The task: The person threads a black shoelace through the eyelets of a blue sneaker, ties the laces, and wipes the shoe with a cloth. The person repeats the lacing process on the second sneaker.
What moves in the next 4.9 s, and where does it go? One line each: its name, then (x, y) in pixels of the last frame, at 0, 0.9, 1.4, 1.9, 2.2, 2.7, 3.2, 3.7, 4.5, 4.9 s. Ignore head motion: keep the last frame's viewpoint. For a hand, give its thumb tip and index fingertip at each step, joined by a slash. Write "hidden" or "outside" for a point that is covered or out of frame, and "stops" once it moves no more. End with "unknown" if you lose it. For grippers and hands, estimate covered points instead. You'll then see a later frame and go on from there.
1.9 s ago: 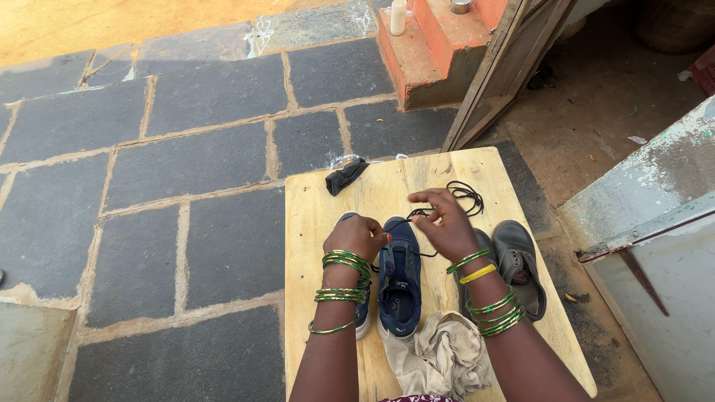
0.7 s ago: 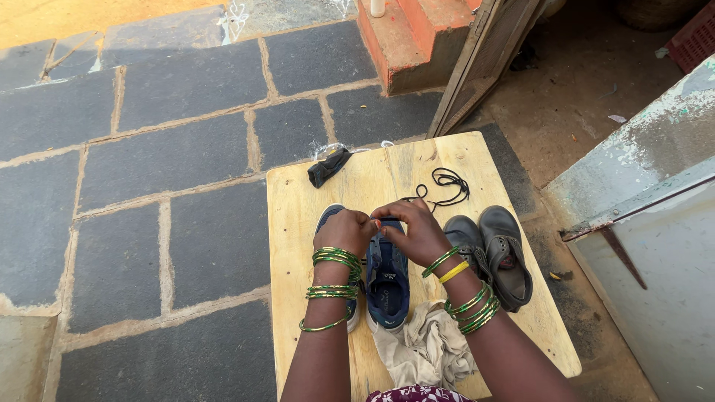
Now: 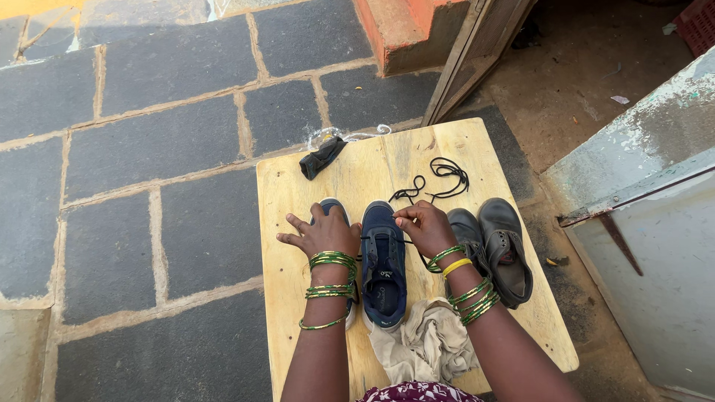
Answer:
black shoelace: (389, 238) (381, 238) (376, 245) (377, 246) (378, 243) (381, 241) (378, 240) (372, 241) (366, 232) (367, 243)
left hand: (358, 229)/(337, 221) (366, 252)/(369, 244) (366, 254)/(370, 246) (370, 246)/(372, 244) (369, 242)/(371, 243) (376, 243)/(368, 243) (375, 243)/(365, 243) (371, 245)/(366, 246) (367, 246)/(362, 244) (365, 245)/(363, 245)
right hand: (396, 222)/(396, 216) (388, 245)/(389, 242) (381, 250)/(385, 249) (382, 249)/(384, 249) (381, 249)/(384, 249) (384, 245)/(382, 241) (380, 247)/(375, 242) (375, 246)/(376, 243) (359, 226)/(360, 222) (369, 252)/(374, 241)

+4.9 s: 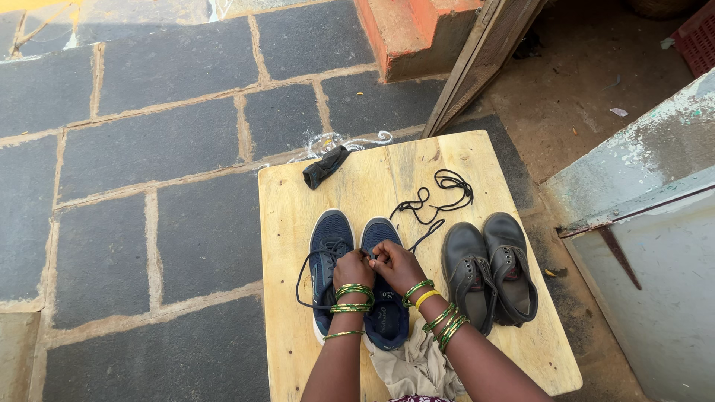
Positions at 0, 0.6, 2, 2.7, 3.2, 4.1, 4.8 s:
black shoelace: (370, 256) (364, 226) (375, 216) (365, 232) (361, 234) (360, 225) (354, 221)
left hand: (367, 257)/(365, 257) (368, 225)/(372, 231) (364, 248)/(364, 252) (362, 232)/(364, 242) (361, 243)/(359, 246) (378, 278)/(363, 259) (366, 251)/(365, 251)
right hand: (372, 265)/(377, 254) (375, 267)/(380, 257) (394, 250)/(393, 244) (374, 258)/(375, 251) (373, 249)/(371, 245) (364, 244)/(367, 244) (376, 261)/(375, 251)

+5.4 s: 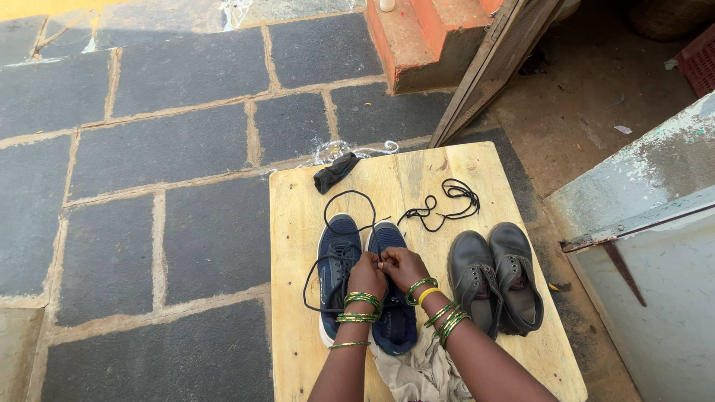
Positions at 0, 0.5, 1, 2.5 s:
left hand: (379, 264)/(374, 258) (383, 273)/(377, 270) (386, 276)/(377, 274) (381, 272)/(380, 279)

